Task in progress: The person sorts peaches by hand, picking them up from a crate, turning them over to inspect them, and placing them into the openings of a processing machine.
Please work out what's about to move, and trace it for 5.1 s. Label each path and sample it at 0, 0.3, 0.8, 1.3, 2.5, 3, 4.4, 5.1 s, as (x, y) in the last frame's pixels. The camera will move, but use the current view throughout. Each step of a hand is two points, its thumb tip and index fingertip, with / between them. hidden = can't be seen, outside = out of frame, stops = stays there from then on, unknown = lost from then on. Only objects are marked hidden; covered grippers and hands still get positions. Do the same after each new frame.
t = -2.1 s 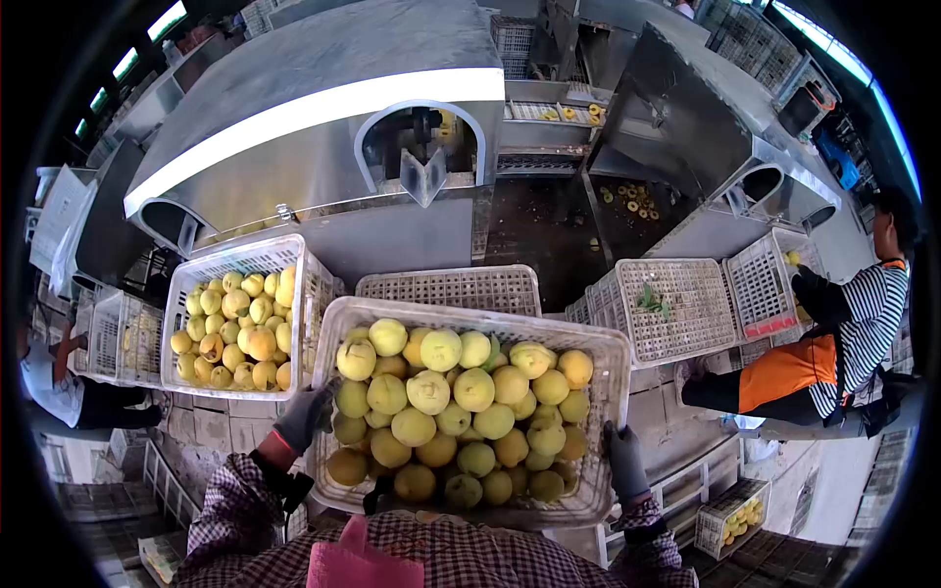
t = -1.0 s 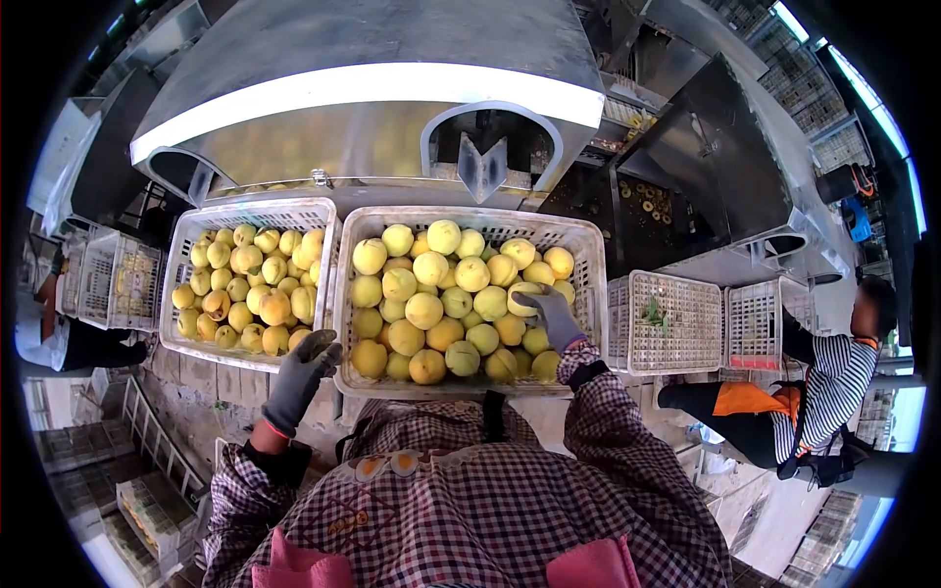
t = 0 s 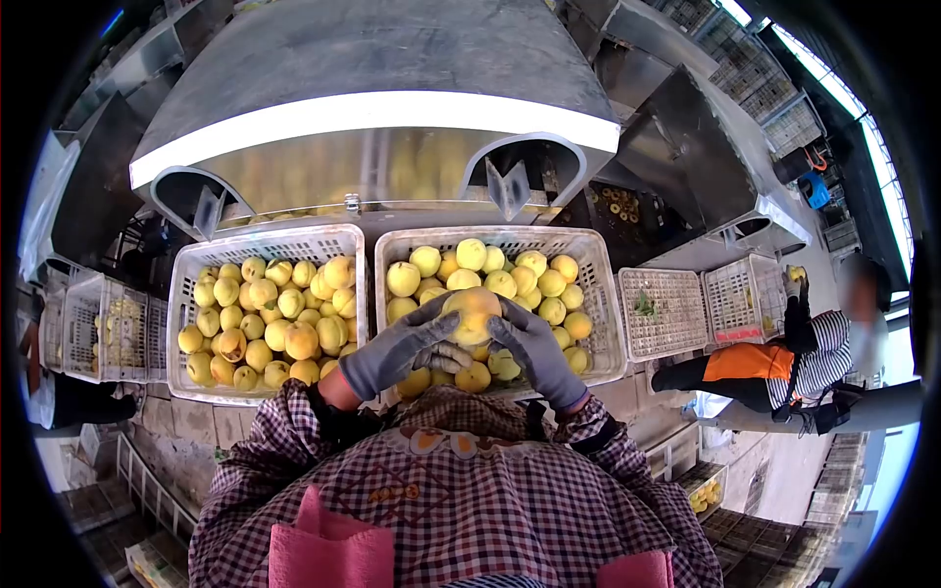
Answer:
yellow peach with orange blush: (472, 315) (467, 298) (518, 196) (521, 151) hidden hidden hidden hidden
left hand: (446, 306)/(465, 302) (466, 295)/(456, 297) (410, 297)/(411, 300) (388, 306)/(384, 303) (480, 311)/(472, 259) (480, 309)/(471, 258) (440, 325)/(440, 287) (422, 254)/(447, 265)
right hand: (486, 325)/(484, 296) (463, 336)/(482, 267) (507, 203)/(527, 183) (529, 174)/(554, 159) (508, 275)/(488, 305) (501, 296)/(492, 283) (482, 268)/(507, 245) (499, 274)/(480, 270)

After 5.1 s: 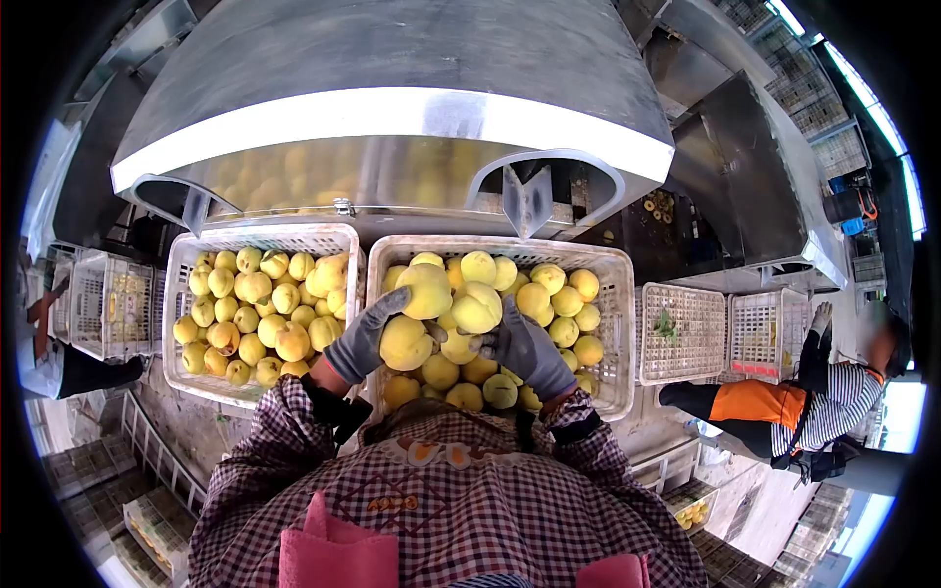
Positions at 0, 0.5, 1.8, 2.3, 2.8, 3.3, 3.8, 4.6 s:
yellow peach: (476, 307) (494, 295) (526, 187) hidden hidden hidden hidden hidden
yellow peach: (423, 290) (437, 276) (418, 272) (467, 266) (487, 270) (531, 193) hidden hidden
golden yellow peach: (404, 343) (416, 334) (412, 323) (434, 312) (438, 294) (442, 296) (462, 274) (509, 244)
left hand: (405, 288)/(438, 295) (409, 263)/(450, 276) (408, 267)/(427, 270) (473, 302)/(459, 238) (474, 304)/(462, 239) (475, 303)/(463, 244) (440, 261)/(461, 250) (500, 281)/(483, 218)
right hand: (499, 309)/(479, 295) (492, 324)/(512, 265) (511, 200)/(550, 171) (480, 279)/(482, 243) (480, 301)/(512, 232) (514, 198)/(546, 181) (462, 307)/(487, 245) (504, 287)/(532, 234)

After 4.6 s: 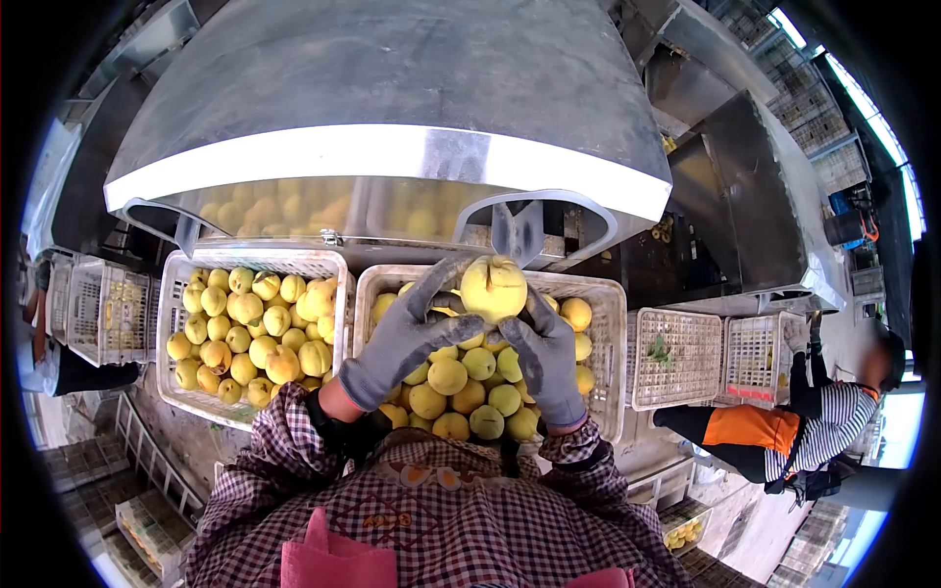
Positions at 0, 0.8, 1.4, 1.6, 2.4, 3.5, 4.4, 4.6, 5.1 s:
golden yellow peach: (493, 288) (532, 211) hidden hidden hidden hidden hidden hidden hidden
pale yellow peach: hidden hidden (479, 302) (469, 305) (530, 246) hidden hidden hidden hidden
pale yellow peach: hidden (466, 304) (426, 336) (421, 340) (489, 306) (492, 251) (506, 258) (524, 260) (531, 204)
left hand: (481, 329)/(466, 261) (476, 332)/(460, 277) (436, 334)/(442, 324) (439, 326)/(439, 305) (513, 295)/(503, 261) (475, 264)/(480, 255) (487, 278)/(481, 251) (498, 284)/(498, 246) (429, 317)/(421, 265)
right hand: (487, 333)/(518, 276) (517, 231)/(562, 204) (468, 313)/(492, 286) (480, 298)/(468, 302) (510, 255)/(549, 229) (497, 279)/(527, 237) (509, 280)/(530, 250) (510, 278)/(540, 238) (512, 216)/(541, 203)

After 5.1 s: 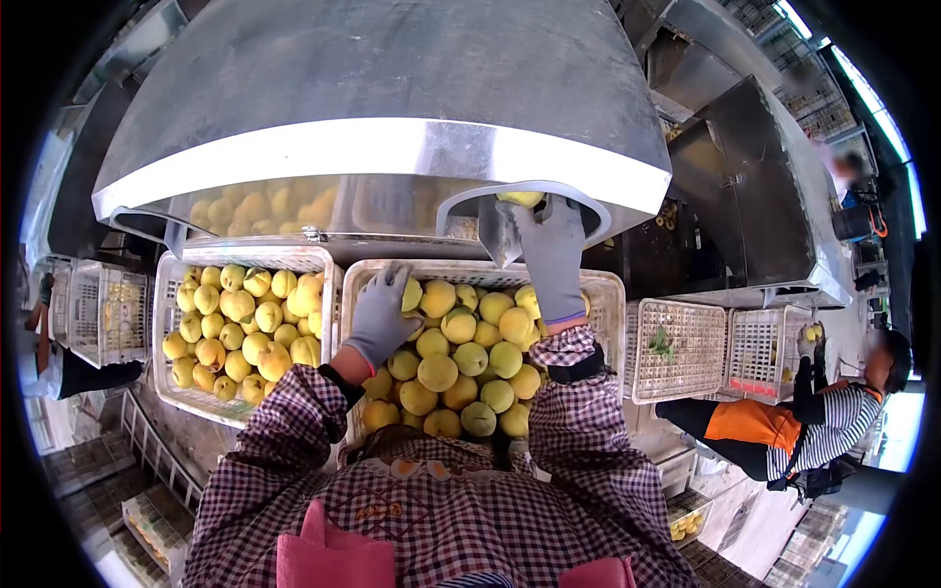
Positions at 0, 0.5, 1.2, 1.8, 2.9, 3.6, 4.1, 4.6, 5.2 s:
golden yellow peach: (437, 298) (437, 295) (464, 335) (509, 277) hidden hidden hidden hidden hidden
yellow peach: (404, 294) (404, 294) (370, 369) (404, 383) (427, 325) (506, 211) hidden hidden hidden
orange-yellow peach: hidden hidden hidden hidden hidden hidden (409, 330) (407, 368) (418, 344)
left hand: (418, 314)/(409, 260) (413, 305)/(393, 271) (399, 351)/(420, 328) (416, 368)/(436, 333) (403, 297)/(456, 299) (406, 343)/(392, 284) (412, 350)/(414, 310) (432, 353)/(440, 319) (453, 368)/(454, 295)
right hand: (500, 209)/(532, 194) (430, 307)/(452, 278) (460, 380)/(474, 325) (492, 297)/(531, 247) (442, 362)/(478, 297) (480, 217)/(531, 204) (458, 338)/(487, 300) (474, 340)/(455, 320) (486, 345)/(479, 305)

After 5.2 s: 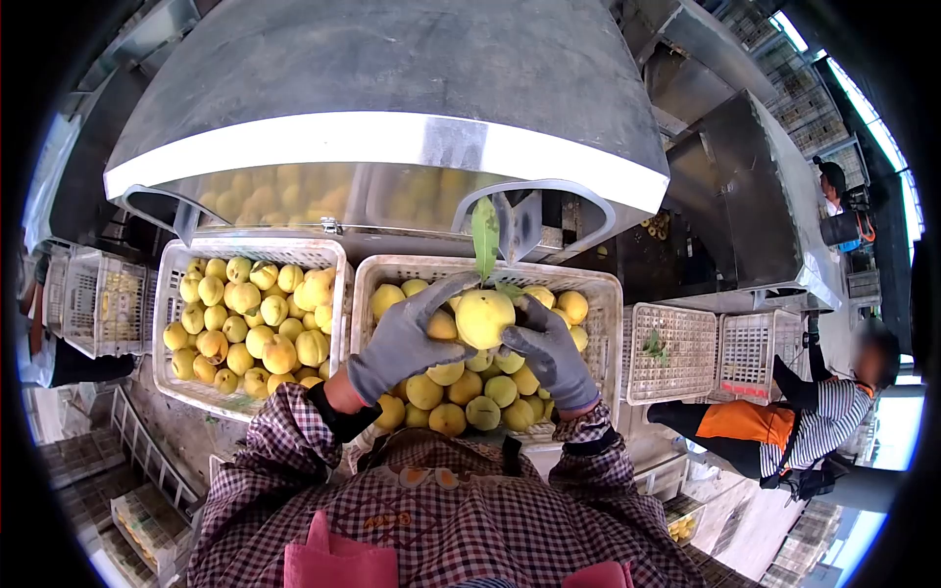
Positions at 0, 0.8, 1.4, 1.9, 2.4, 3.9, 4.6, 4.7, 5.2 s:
orange-yellow peach: (438, 326) (416, 338) (464, 300) (494, 284) (529, 205) hidden hidden hidden hidden
greenish-yellow peach: hidden hidden hidden hidden hidden (438, 339) (421, 324) (445, 309) (483, 302)
left hand: (471, 350)/(473, 281) (424, 325)/(428, 292) (436, 285)/(464, 287) (459, 308)/(453, 239) (429, 320)/(420, 284) (475, 348)/(486, 286) (419, 305)/(430, 286) (420, 289)/(441, 282) (449, 282)/(482, 291)
right hand: (504, 326)/(495, 291) (517, 217)/(559, 190) (493, 311)/(491, 283) (483, 309)/(502, 257) (515, 208)/(549, 188) (489, 354)/(511, 282) (507, 250)/(555, 209) (457, 320)/(481, 255) (468, 338)/(506, 273)

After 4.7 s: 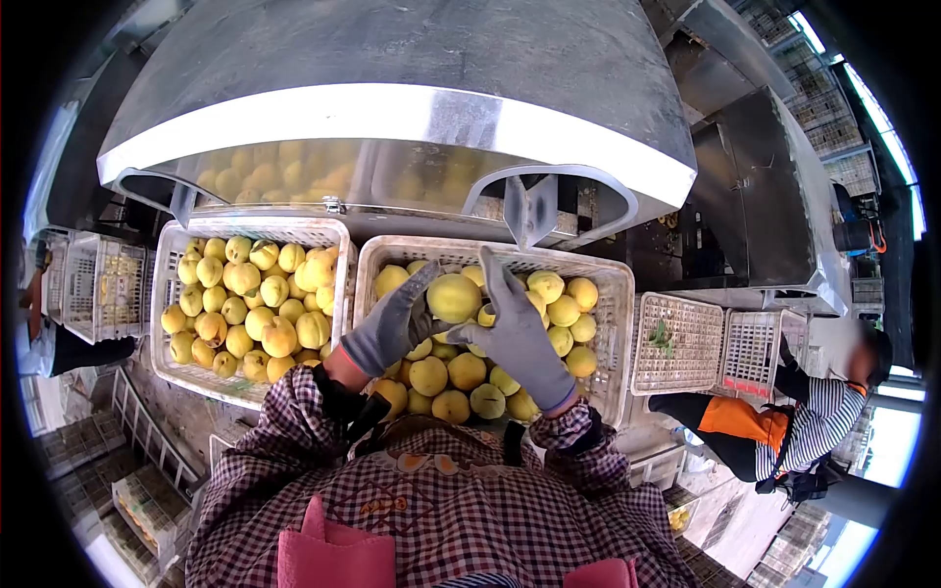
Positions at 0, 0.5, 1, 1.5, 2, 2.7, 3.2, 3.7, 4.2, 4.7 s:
greenish-yellow peach: (453, 297) (494, 292) (538, 192) hidden hidden hidden hidden hidden hidden hidden
greenish-yellow peach with leaf: hidden hidden (443, 324) (450, 333) (471, 328) (445, 332) (470, 286) (532, 208) hidden hidden
left hand: (427, 275)/(449, 268) (459, 270)/(494, 279) (452, 332)/(430, 295) (458, 348)/(459, 316) (482, 294)/(499, 301) (449, 306)/(470, 290) (454, 277)/(467, 262) (446, 345)/(424, 302) (447, 369)/(430, 325) (429, 394)/(430, 348)
right hand: (466, 309)/(494, 242) (477, 329)/(520, 263) (526, 188)/(555, 175) (510, 313)/(546, 286) (506, 331)/(545, 265) (540, 181)/(564, 181) (479, 321)/(517, 265) (515, 216)/(558, 192) (496, 330)/(540, 287) (534, 301)/(502, 298)

